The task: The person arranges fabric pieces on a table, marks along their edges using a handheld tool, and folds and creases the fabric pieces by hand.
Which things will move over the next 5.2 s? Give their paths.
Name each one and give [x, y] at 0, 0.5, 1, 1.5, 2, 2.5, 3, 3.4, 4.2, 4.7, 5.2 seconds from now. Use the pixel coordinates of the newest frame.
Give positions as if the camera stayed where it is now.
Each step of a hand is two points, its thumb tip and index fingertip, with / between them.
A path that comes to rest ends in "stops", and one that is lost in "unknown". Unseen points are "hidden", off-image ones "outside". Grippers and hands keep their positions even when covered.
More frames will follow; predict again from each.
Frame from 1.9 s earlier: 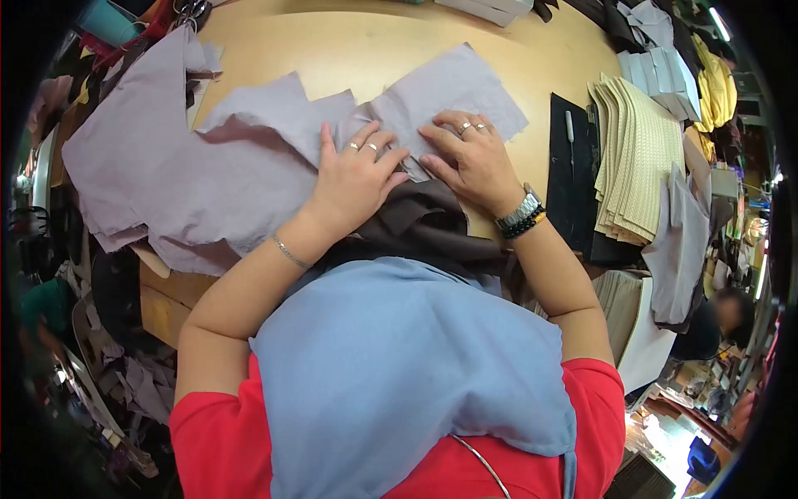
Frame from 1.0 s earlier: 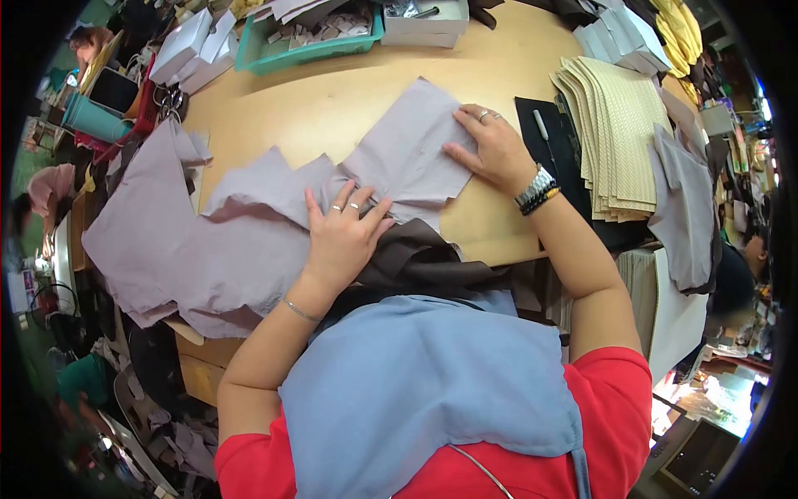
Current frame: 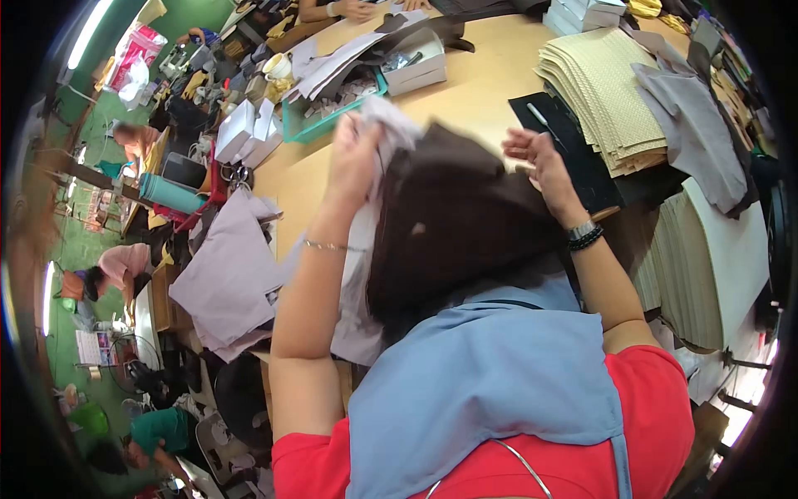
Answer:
lavender and dark brown sewn garment piece: [418, 225] [344, 166] [361, 215] [358, 219] [351, 236] [307, 167] [349, 213] [371, 223] [367, 212] [368, 205] [375, 208]
left hand: [373, 122]/[373, 120] [157, 128]/[165, 113] [268, 234]/[241, 221] [360, 268]/[369, 257] [215, 280]/[232, 255] [174, 173]/[168, 174] [323, 354]/[317, 333] [378, 158]/[376, 150] [437, 182]/[437, 184] [410, 124]/[456, 141] [437, 148]/[423, 146]
right hand: [536, 134]/[507, 135] [447, 218]/[435, 195] [469, 111]/[468, 94] [463, 162]/[453, 138] [450, 155]/[436, 152] [404, 45]/[392, 40] [494, 141]/[486, 140] [493, 163]/[498, 145] [478, 158]/[450, 168] [452, 182]/[442, 175] [493, 159]/[497, 136]

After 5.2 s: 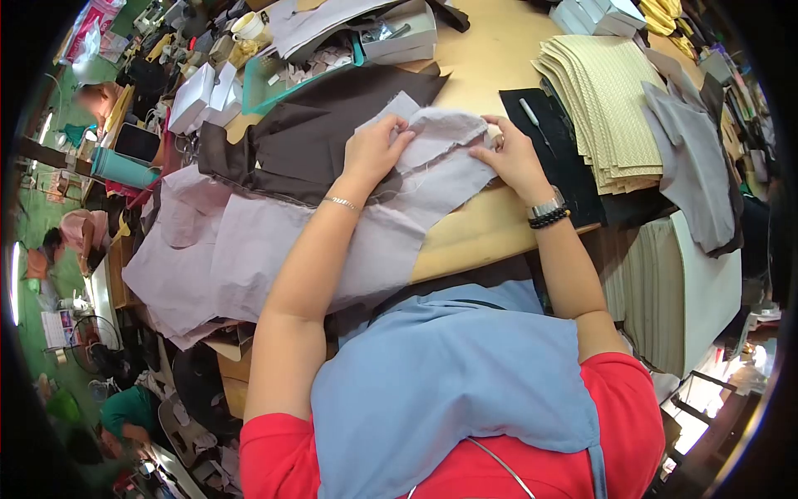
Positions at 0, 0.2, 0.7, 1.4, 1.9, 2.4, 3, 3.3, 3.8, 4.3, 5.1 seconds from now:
lavender and dark brown sewn garment piece: [337, 193] [336, 191] [340, 208] [342, 219] [341, 227] [357, 222] [356, 215] [358, 217] [360, 222] stops
gray-green handled pointed tool: [532, 119] [532, 119] [532, 119] [532, 119] [532, 119] [532, 119] [531, 116] [534, 109] [484, 160] [482, 162] [477, 162]
left hand: [413, 135]/[398, 130] [417, 126]/[404, 114] [337, 157]/[341, 142] [396, 195]/[395, 174] [391, 221]/[383, 206] [442, 193]/[434, 167] [441, 219]/[430, 157] [442, 223]/[430, 157] [444, 231]/[430, 157] [443, 231]/[429, 158] [425, 220]/[410, 203]
right hand: [474, 156]/[483, 130] [440, 168]/[441, 136] [413, 216]/[410, 204] [426, 219]/[418, 204] [433, 240]/[430, 201] [440, 262]/[440, 201] [527, 128]/[540, 117] [537, 123]/[538, 124] [465, 170]/[468, 157] stops

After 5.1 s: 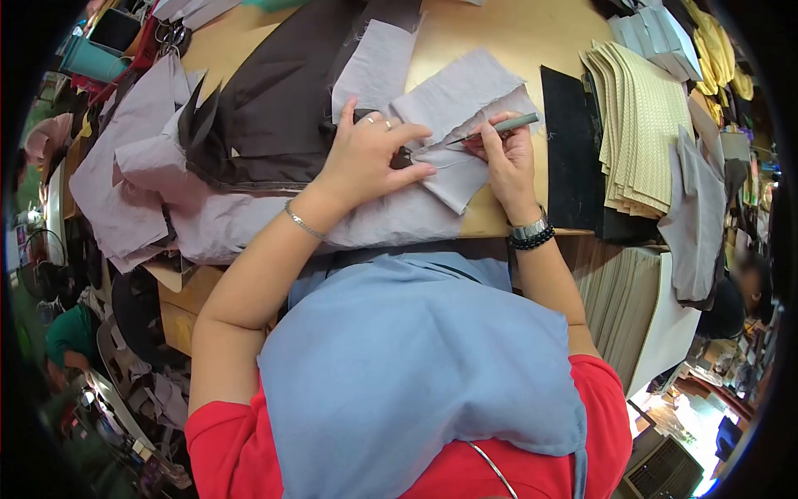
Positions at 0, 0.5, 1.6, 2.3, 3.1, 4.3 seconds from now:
lavender and dark brown sewn garment piece: [349, 156] [347, 156] [348, 138] stops
gray-green handled pointed tool: [501, 127] [514, 129] [533, 118] [546, 109] [559, 109] [519, 102]
left hand: [428, 172]/[415, 148] [432, 183]/[430, 123] [474, 144]/[468, 96] unknown
right hand: [483, 128]/[490, 118] [497, 129]/[505, 118] [511, 117]/[519, 110] [528, 107]/[534, 104] [542, 104]/[547, 101] [502, 101]/[507, 98]

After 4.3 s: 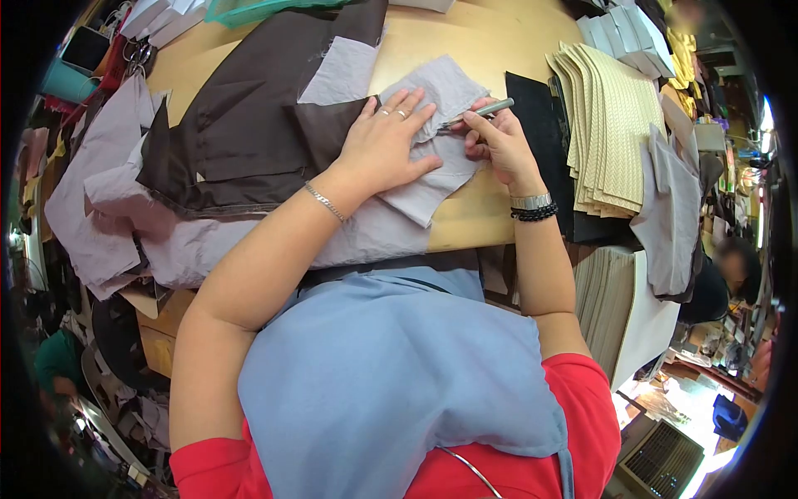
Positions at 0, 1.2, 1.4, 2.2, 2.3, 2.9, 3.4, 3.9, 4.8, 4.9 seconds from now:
lavender and dark brown sewn garment piece: [314, 162] [314, 165] [314, 165] [314, 164] [314, 164] [308, 166] [301, 174] stops
gray-green handled pointed tool: [483, 112] [492, 118] [496, 117] [472, 116] [471, 117] [462, 134] [468, 139] [471, 137] [452, 140] [452, 140]
right hand: [466, 112]/[472, 108] [474, 118]/[481, 111] [477, 117]/[483, 112] [453, 121]/[460, 115] [452, 120]/[458, 115] [454, 136]/[454, 132] [452, 140]/[458, 132] [452, 136]/[458, 129] [431, 145]/[438, 139] [433, 144]/[438, 140]

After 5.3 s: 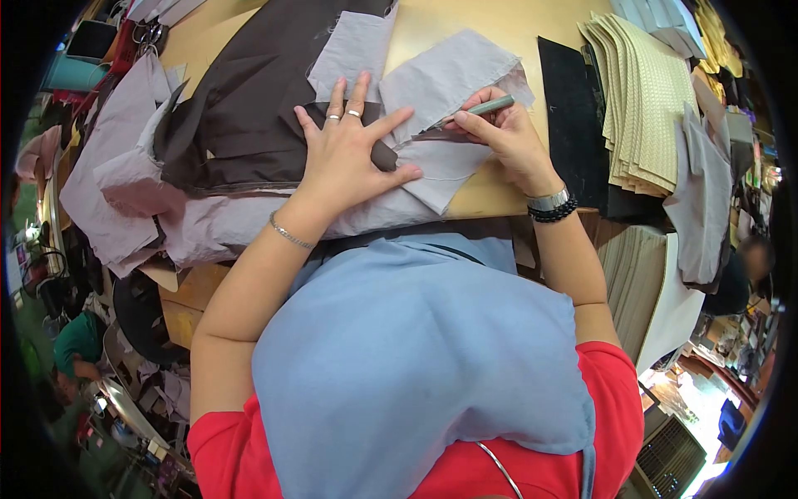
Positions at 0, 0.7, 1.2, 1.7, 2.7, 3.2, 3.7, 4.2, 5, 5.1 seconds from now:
gray-green handled pointed tool: [480, 110] [492, 118] [473, 117] [458, 123] [480, 136] [490, 128] [483, 131] [467, 134] [448, 126] [445, 127]
right hand: [459, 113]/[464, 109] [469, 120]/[477, 112] [448, 125]/[458, 116] [439, 124]/[446, 122] [468, 140]/[477, 131] [476, 126]/[482, 120] [460, 132]/[468, 127] [442, 142]/[452, 133] [427, 137]/[432, 133] [425, 136]/[431, 132]

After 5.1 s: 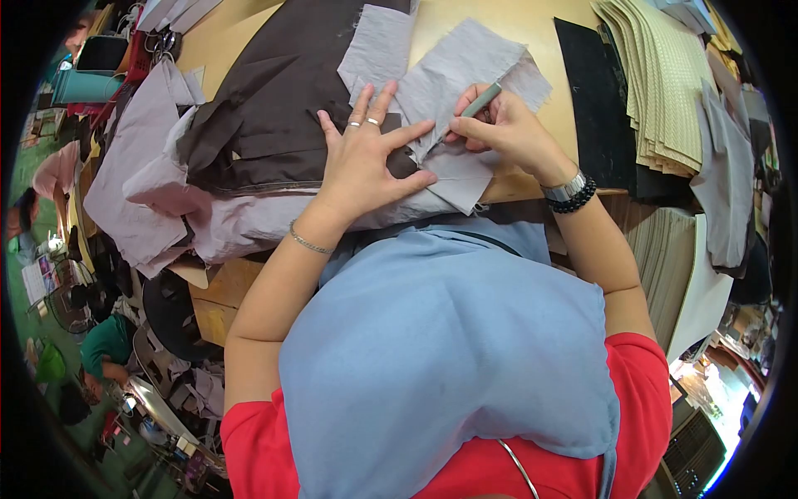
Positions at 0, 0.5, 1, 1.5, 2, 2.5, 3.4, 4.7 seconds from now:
lavender and dark brown sewn garment piece: [347, 135] [346, 134] [346, 135] [350, 113] [333, 102] stops
gray-green handled pointed tool: [471, 110] [472, 112] [498, 133] [600, 44] [573, 19] stops
left hand: [430, 181]/[429, 129] [431, 182]/[431, 128] [429, 183]/[432, 128] [481, 80]/[504, 57] [448, 63]/[475, 43] [443, 64]/[474, 51] stops
right hand: [452, 120]/[458, 116] [452, 123]/[458, 119] [491, 129]/[493, 122] [548, 70]/[560, 51] [493, 79]/[499, 66] [492, 78]/[492, 52] [490, 79]/[490, 56] [481, 69]/[498, 32]

